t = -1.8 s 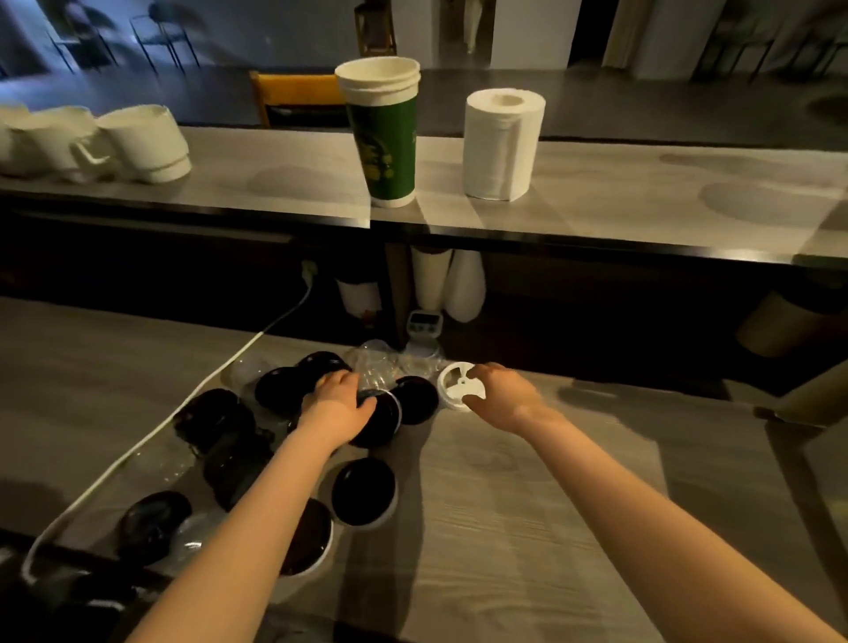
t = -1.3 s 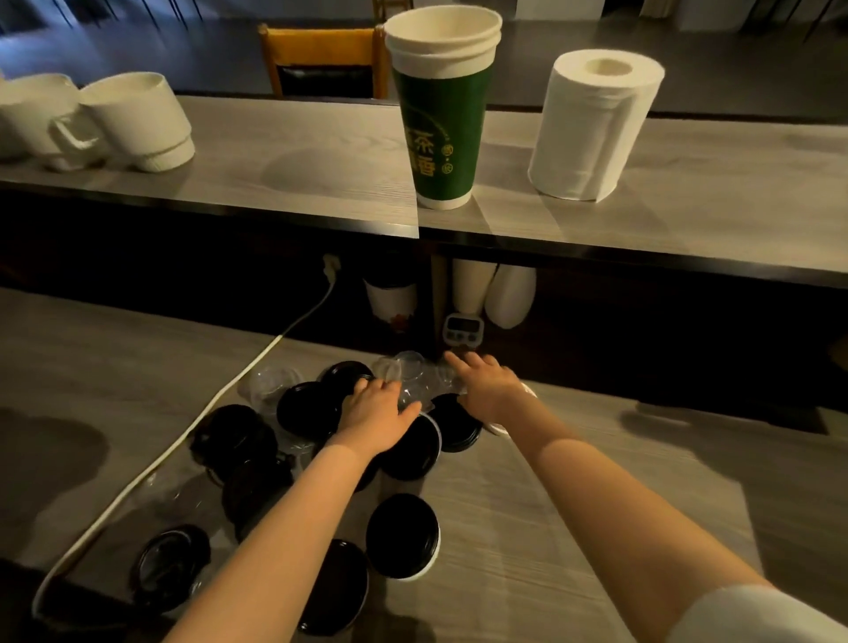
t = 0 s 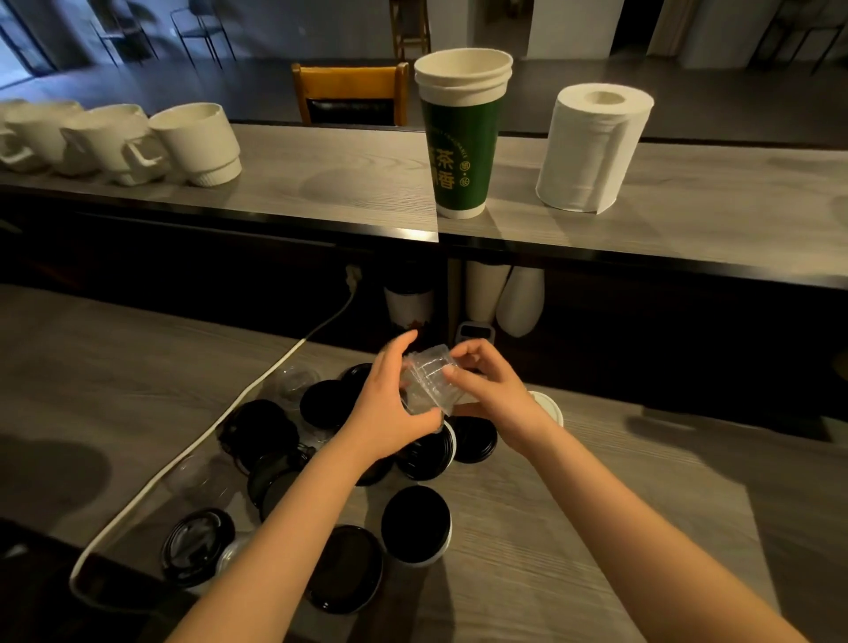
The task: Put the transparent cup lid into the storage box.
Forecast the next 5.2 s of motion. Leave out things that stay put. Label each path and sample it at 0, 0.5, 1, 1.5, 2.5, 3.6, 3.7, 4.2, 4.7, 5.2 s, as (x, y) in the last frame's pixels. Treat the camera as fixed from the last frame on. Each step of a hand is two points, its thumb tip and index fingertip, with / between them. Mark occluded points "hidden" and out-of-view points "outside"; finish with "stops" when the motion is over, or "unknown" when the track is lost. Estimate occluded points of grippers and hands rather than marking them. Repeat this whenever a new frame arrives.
transparent dome cup lid: (419, 383) (405, 396) (359, 381) (361, 379) (418, 388) (545, 388) (584, 387) (840, 413) outside outside
transparent dome cup lid: hidden hidden (410, 380) (412, 353) hidden hidden hidden hidden hidden hidden
white cup lid: (545, 410) (545, 410) (545, 410) (545, 410) (523, 417) (632, 415) (683, 415) outside outside outside
left hand: (446, 409)/(420, 330) (381, 371)/(391, 374) (340, 365)/(342, 361) (351, 369)/(348, 366) (412, 379)/(413, 373) (533, 367)/(531, 358) (573, 366)/(569, 353) outside outside outside
right hand: (441, 373)/(447, 361) (392, 423)/(409, 376) (427, 396)/(408, 356) (410, 374)/(415, 332) (516, 455)/(520, 393) (605, 445)/(652, 373) (653, 445)/(701, 375) outside outside outside

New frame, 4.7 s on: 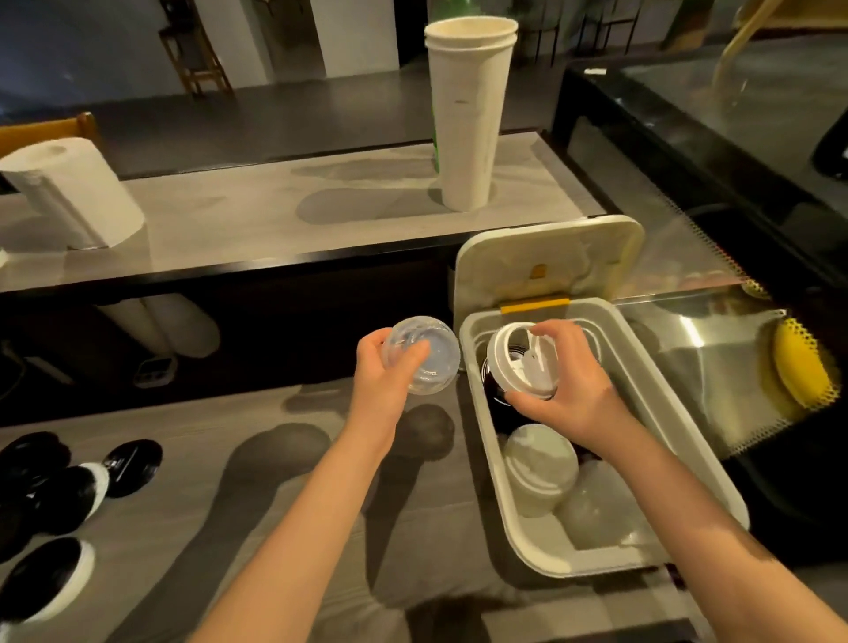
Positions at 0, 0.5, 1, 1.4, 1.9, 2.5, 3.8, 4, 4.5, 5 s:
transparent dome cup lid: (423, 354) (467, 366) (472, 374) (517, 363) (578, 384) (608, 481) (608, 498) stops
white cup lid: (522, 361) (531, 455) (532, 457) (544, 455) stops
left hand: (435, 341)/(405, 332) (464, 350)/(452, 345) (461, 355)/(458, 354) (507, 319)/(493, 353) (542, 348)/(537, 372) (554, 467)/(542, 456) (532, 393)/(532, 366) (519, 388)/(533, 360) (514, 364)/(527, 343) (408, 352)/(395, 314)
right hand: (504, 393)/(524, 332) (531, 490)/(526, 439) (528, 498)/(527, 428) (529, 400)/(528, 304) (572, 418)/(584, 345) (616, 516)/(610, 437) (581, 411)/(560, 385) (583, 420)/(558, 391) (592, 412)/(568, 381) (458, 355)/(453, 318)

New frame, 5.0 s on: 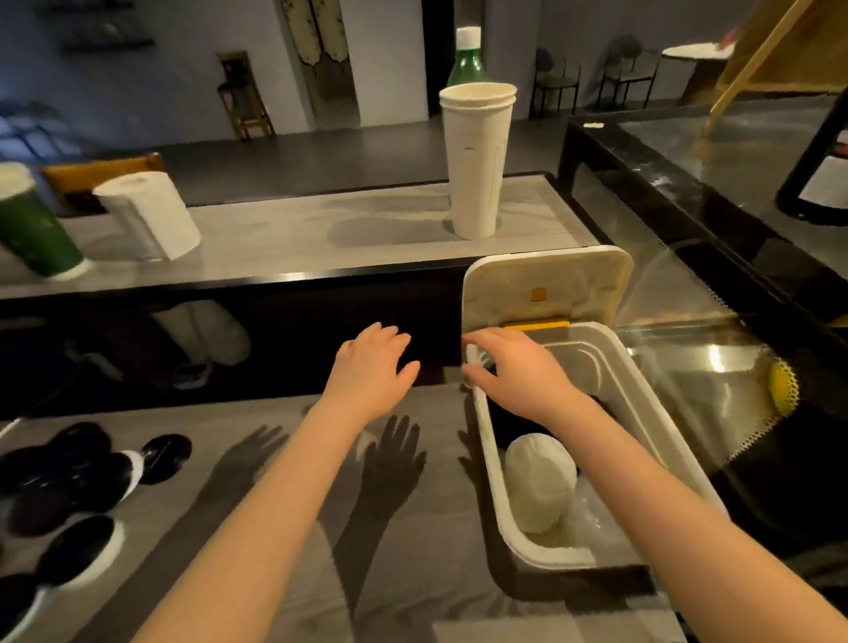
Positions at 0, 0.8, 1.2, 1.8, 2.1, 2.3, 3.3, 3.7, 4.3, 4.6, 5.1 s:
flat black cup lid: hidden hidden (19, 507) (46, 497) (20, 475) (20, 456) (366, 357) (456, 360) (448, 362) (463, 361) (555, 363)
glossy black cup lid: (103, 480) (103, 480) (103, 480) (91, 469) (93, 430) (103, 418) (475, 354) (597, 351) (521, 380) stops
left hand: (417, 356)/(409, 324) (23, 491)/(11, 468) (7, 522)/outside (49, 513)/(30, 480) (35, 490)/(4, 464) (35, 477)/(6, 443) (384, 381)/(355, 324) (472, 385)/(438, 327) (464, 387)/(426, 332) (478, 387)/(445, 327) (552, 406)/(526, 322)
right hand: (461, 360)/(459, 329) (114, 459)/(127, 438) (92, 491)/(110, 458) (79, 494)/(97, 446) (63, 462)/(102, 400) (69, 447)/(111, 387) (445, 370)/(489, 315) (570, 365)/(606, 328) (512, 399)/(532, 379) (504, 392)/(525, 377) (565, 352)/(563, 337)

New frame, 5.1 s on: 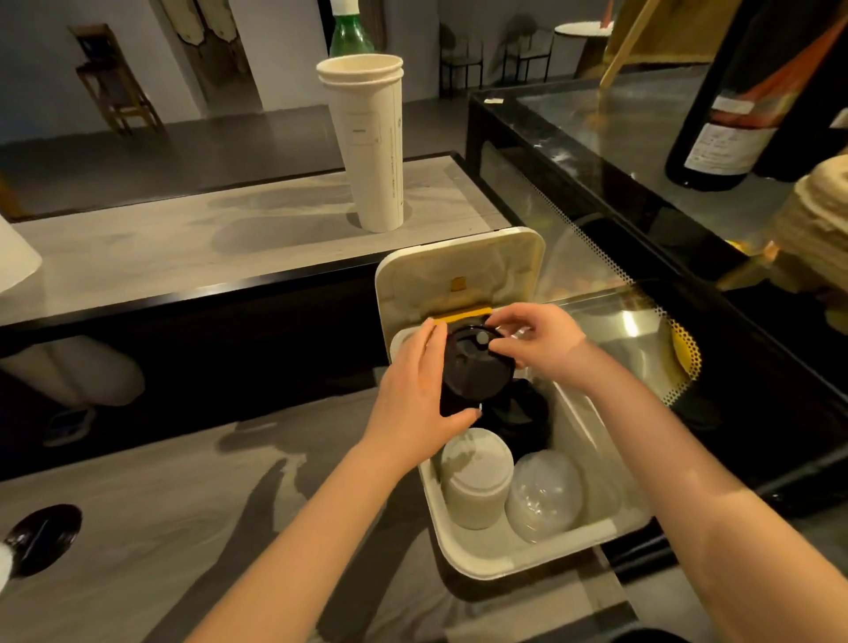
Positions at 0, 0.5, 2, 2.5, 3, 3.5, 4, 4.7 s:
flat black cup lid: (476, 361) (514, 405) (529, 398) stops
left hand: (480, 404)/(443, 319) (468, 410)/(461, 369) (167, 443)/(147, 405) outside outside outside outside outside
right hand: (487, 344)/(483, 327) (529, 372)/(515, 368) (222, 429)/(226, 369) outside/(22, 484) outside outside outside outside

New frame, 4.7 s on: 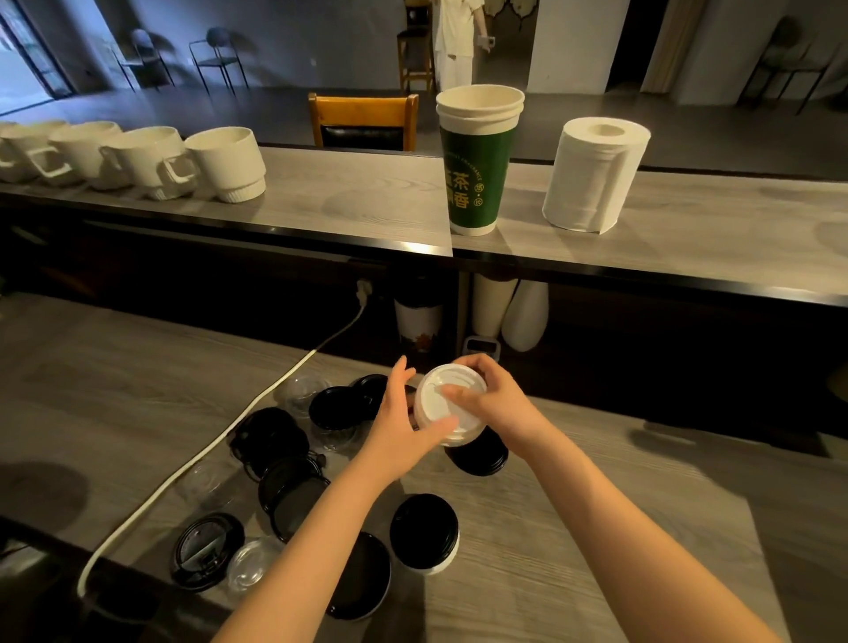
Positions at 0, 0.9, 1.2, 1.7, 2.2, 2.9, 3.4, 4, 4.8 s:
white cup lid: (450, 403) (403, 403) (407, 408) (526, 385) outside outside outside outside outside
glossy black cup lid: (478, 452) (478, 452) (479, 438) (609, 399) outside outside outside outside outside
left hand: (455, 417)/(405, 356) (394, 402)/(388, 399) (397, 405)/(392, 401) (513, 368)/(512, 352) outside/(842, 396) outside outside outside outside
right hand: (439, 385)/(448, 368) (474, 441)/(497, 401) (472, 463)/(485, 404) (579, 425)/(613, 361) outside outside outside outside outside

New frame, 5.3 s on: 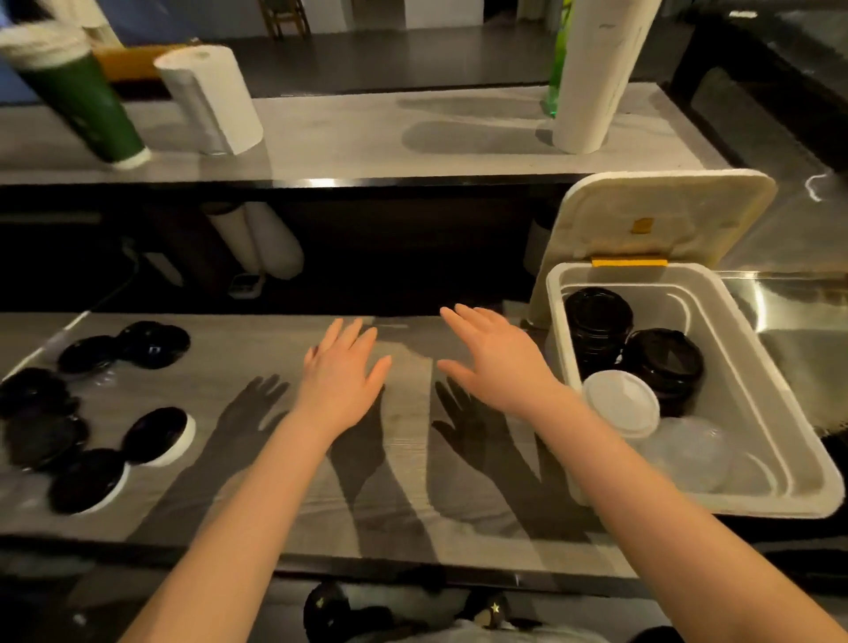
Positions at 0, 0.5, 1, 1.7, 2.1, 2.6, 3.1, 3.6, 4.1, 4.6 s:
flat black cup lid: (87, 480) (87, 480) (87, 480) (64, 424) (61, 382) (219, 311) (418, 294) (482, 304) (591, 299) (687, 331)
glossy black cup lid: (155, 435) (153, 435) (151, 434) (153, 377) (134, 347) (335, 300) (574, 292) (590, 313) (597, 310) (605, 307)
left hand: (387, 354)/(372, 323) (159, 384)/(153, 361) (72, 463)/(59, 443) (85, 440)/(54, 408) (89, 402)/(54, 351) (238, 335)/(210, 270) (431, 317)/(404, 257) (495, 325)/(461, 266) (602, 326)/(579, 250) (615, 335)/(612, 304)
right hand: (433, 357)/(440, 297) (208, 389)/(222, 347) (121, 460)/(163, 396) (121, 411)/(158, 351) (109, 388)/(132, 318) (298, 331)/(354, 270) (540, 315)/(599, 264) (576, 330)/(597, 295) (637, 272)/(627, 262) (694, 300)/(697, 294)

